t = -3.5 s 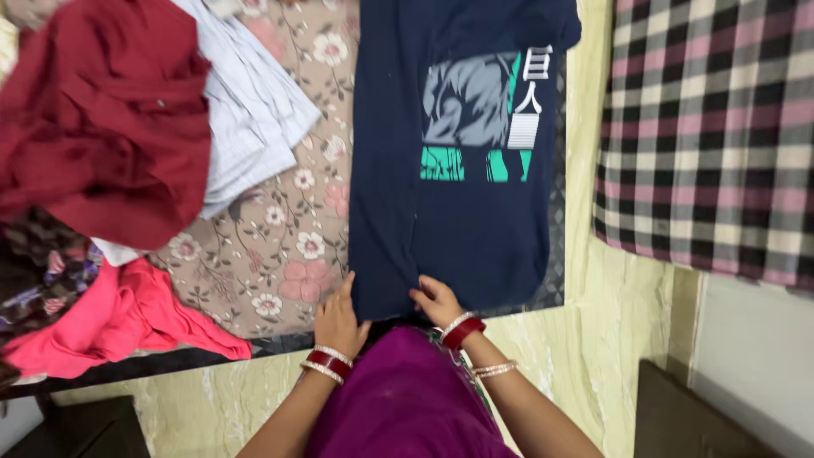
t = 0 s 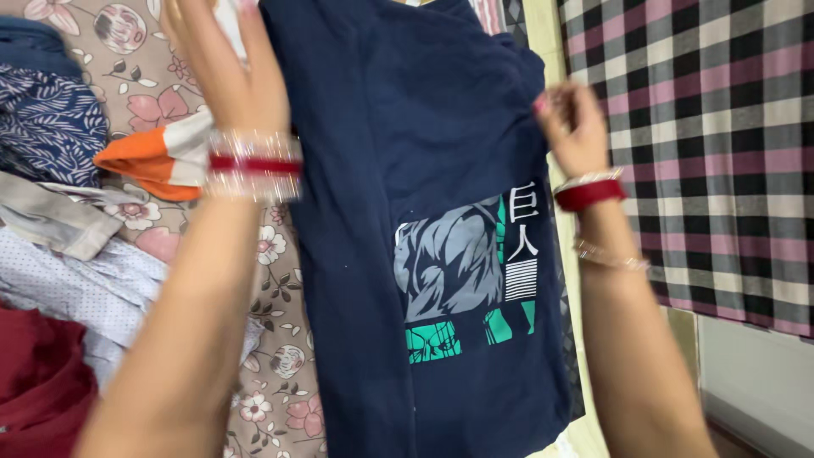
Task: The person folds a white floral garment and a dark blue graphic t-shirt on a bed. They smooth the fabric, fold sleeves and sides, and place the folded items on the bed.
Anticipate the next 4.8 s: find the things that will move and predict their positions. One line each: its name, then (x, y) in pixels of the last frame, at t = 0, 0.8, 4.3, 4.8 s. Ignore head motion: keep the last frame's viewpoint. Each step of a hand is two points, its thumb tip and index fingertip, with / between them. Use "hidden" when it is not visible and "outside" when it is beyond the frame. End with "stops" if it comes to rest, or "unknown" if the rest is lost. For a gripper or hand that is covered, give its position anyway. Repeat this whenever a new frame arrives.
navy blue graphic t-shirt: (430, 216) (423, 223) (422, 243) (416, 235)
left hand: (258, 51)/(220, 15) (295, 228)/(266, 215) unknown
right hand: (534, 99)/(547, 88) (543, 124)/(538, 123) (361, 307)/(371, 279) (359, 313)/(359, 294)

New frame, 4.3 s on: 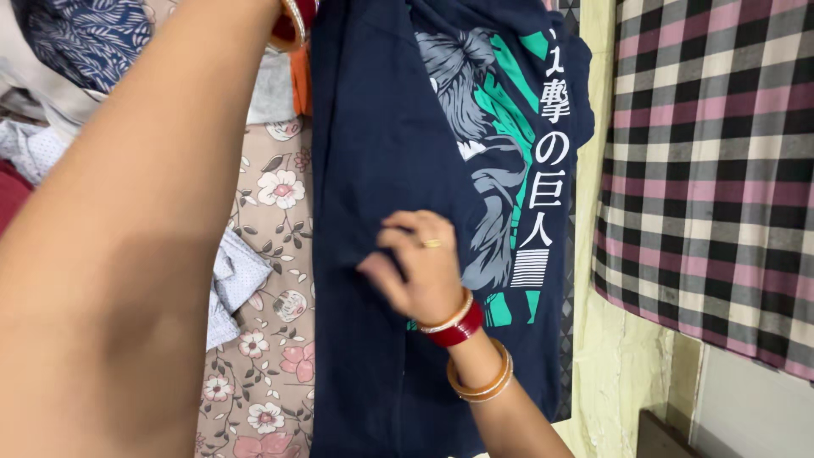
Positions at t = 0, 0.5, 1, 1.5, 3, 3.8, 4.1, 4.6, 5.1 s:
navy blue graphic t-shirt: (439, 210) (436, 205) (439, 212) (441, 221) (437, 231) (440, 253) (441, 268) (446, 244) (427, 258)
right hand: (370, 263)/(384, 236) (366, 271)/(369, 251) (364, 281)/(358, 252) (423, 281)/(416, 245) unknown

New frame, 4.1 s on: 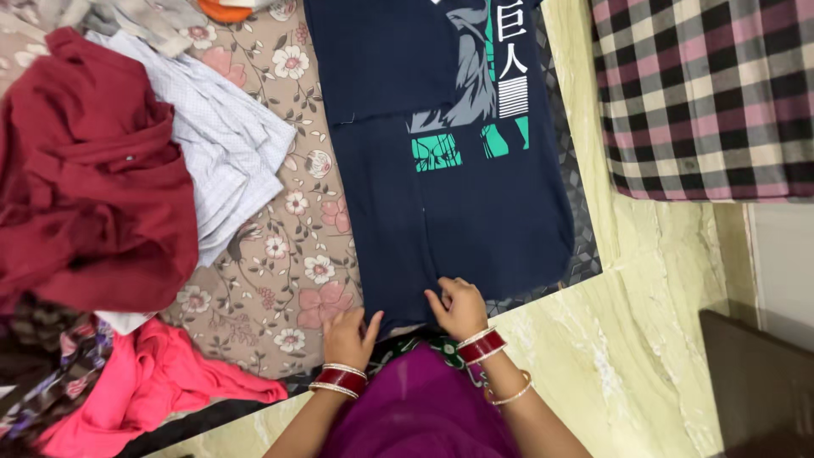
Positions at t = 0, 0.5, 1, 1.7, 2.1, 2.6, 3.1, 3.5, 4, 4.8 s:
navy blue graphic t-shirt: (432, 102) (436, 94) (423, 112) (423, 112) (423, 112) (423, 112) (438, 127) (478, 58) (455, 106) (469, 93)
left hand: (380, 316)/(364, 324) (373, 324)/(366, 328) (447, 320)/(401, 324) (600, 218)/(563, 186) (570, 195)/(532, 179) (540, 166)/(514, 168) (621, 59)/(597, 65) (573, 47)/(554, 73) (493, 58)/(494, 68) outside
right hand: (426, 296)/(441, 299) (461, 308)/(465, 311) (621, 324)/(618, 314) outside (772, 65)/(760, 38) outside outside outside outside outside

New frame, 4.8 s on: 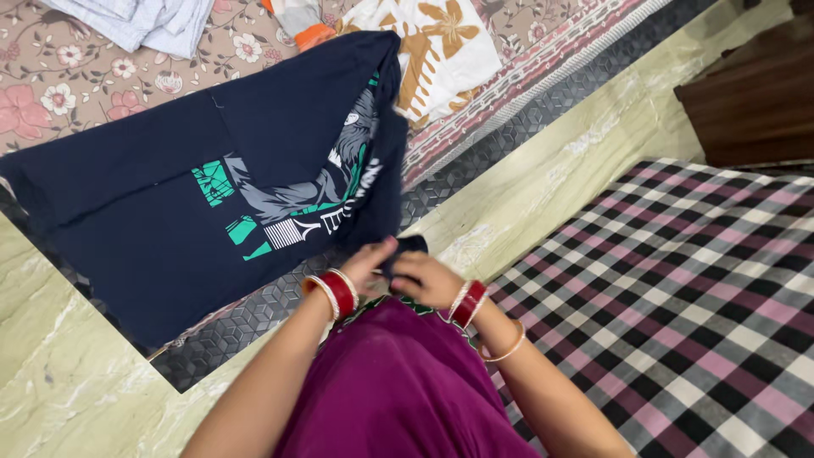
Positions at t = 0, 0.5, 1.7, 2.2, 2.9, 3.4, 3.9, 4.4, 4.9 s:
navy blue graphic t-shirt: (229, 178) (250, 181) (252, 190) (243, 180) (218, 132) (242, 136) (251, 131) (249, 136) (190, 161)
left hand: (385, 245)/(384, 247) (400, 252)/(391, 251) (425, 279)/(419, 277) (394, 229)/(386, 222) (424, 248)/(426, 244) (415, 141)/(394, 115) (430, 122)/(426, 121) (404, 140)/(397, 127) (136, 203)/(126, 210)
right hand: (401, 277)/(403, 272) (409, 147)/(404, 120) (425, 129)/(422, 122) (327, 107)/(311, 51) outside (381, 30)/(369, 11) (390, 15)/(373, 1) outside outside

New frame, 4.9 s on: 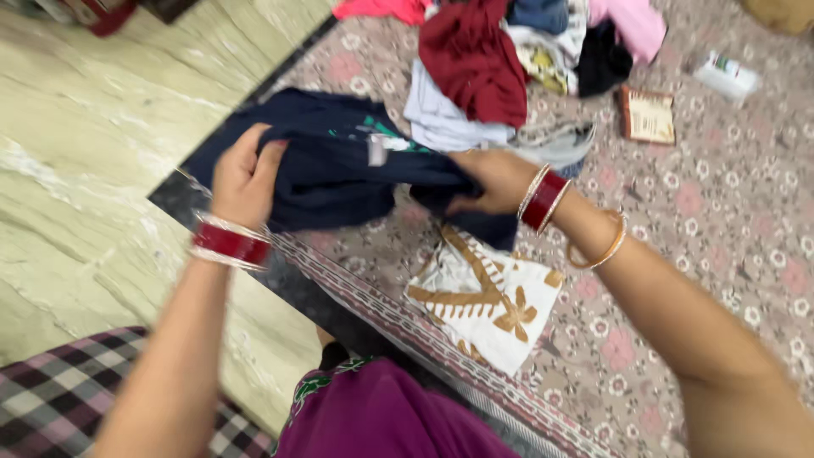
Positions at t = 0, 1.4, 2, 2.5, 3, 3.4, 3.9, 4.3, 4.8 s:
navy blue graphic t-shirt: (337, 159) (119, 145) (241, 377) (152, 321) (131, 115) (249, 83) (324, 162) (326, 172) (327, 169)
left hand: (286, 139)/(281, 135) outside outside outside outside (86, 177)/(80, 138) (368, 342)/(363, 331) (295, 288)/(298, 291) (160, 158)/(163, 160)
right hand: (475, 198)/(450, 154) outside/(193, 1) (270, 246)/(273, 223) (286, 210)/(286, 193) outside outside (466, 226)/(463, 227) (374, 327)/(373, 323) (385, 310)/(390, 311)

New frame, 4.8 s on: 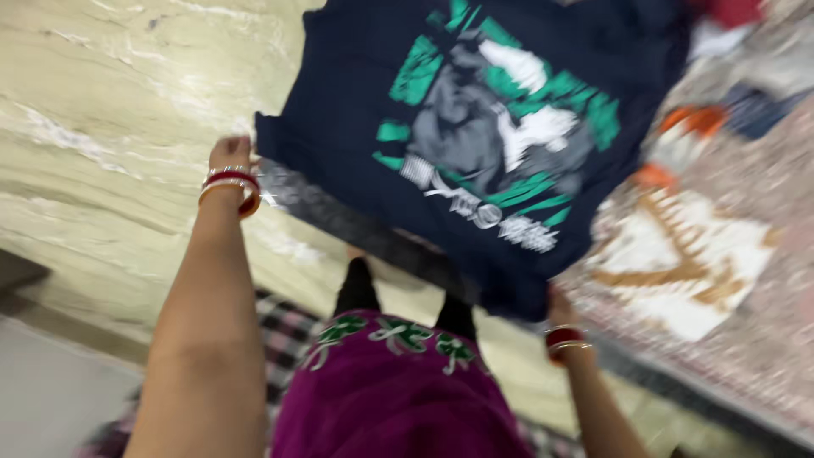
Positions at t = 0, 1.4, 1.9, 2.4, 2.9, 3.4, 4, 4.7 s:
navy blue graphic t-shirt: (464, 127) (448, 120) (448, 121) (444, 122) (425, 119) (435, 125) (455, 124) (479, 100)
left hand: (248, 142)/(249, 140) (188, 139)/(186, 138) (189, 149)/(183, 153) (185, 142)/(181, 149) (157, 141)/(150, 141) (155, 117)/(165, 131) (200, 78)/(191, 61) (405, 173)/(418, 149)
right hand: (545, 286)/(543, 281) (534, 328)/(538, 334) (528, 315)/(535, 321) (578, 247)/(591, 245) (571, 282)/(591, 278) (492, 312)/(501, 305) (634, 275)/(626, 266) (537, 246)/(557, 208)

